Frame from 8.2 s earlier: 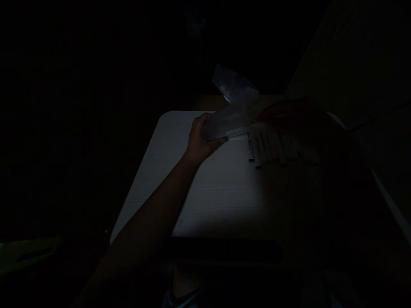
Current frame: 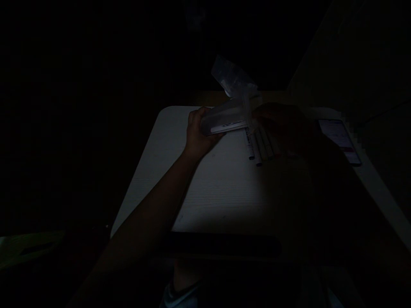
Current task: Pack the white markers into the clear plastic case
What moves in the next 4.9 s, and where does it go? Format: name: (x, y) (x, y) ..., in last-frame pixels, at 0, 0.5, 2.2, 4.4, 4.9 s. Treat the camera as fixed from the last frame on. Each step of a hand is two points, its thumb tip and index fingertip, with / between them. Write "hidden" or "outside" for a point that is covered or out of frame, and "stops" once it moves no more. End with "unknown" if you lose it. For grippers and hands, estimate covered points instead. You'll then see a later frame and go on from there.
right hand: (260, 118)/(244, 118) (260, 120)/(243, 119) (264, 128)/(265, 123) unknown

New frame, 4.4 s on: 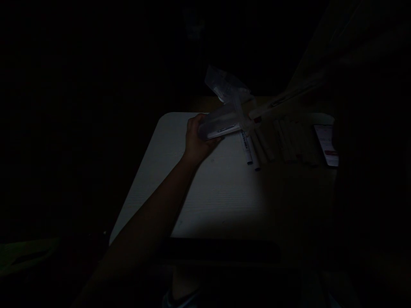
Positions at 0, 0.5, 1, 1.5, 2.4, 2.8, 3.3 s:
white marker with red cap: hidden hidden (247, 122) (239, 128) (232, 132) stops

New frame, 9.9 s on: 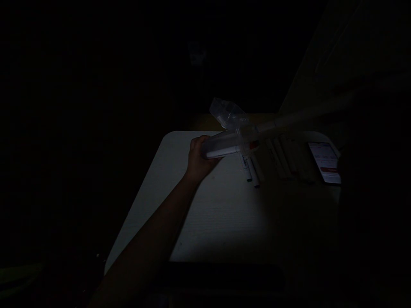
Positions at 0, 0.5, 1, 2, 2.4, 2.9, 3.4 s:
white marker: hidden hidden (250, 143) (232, 153) stops

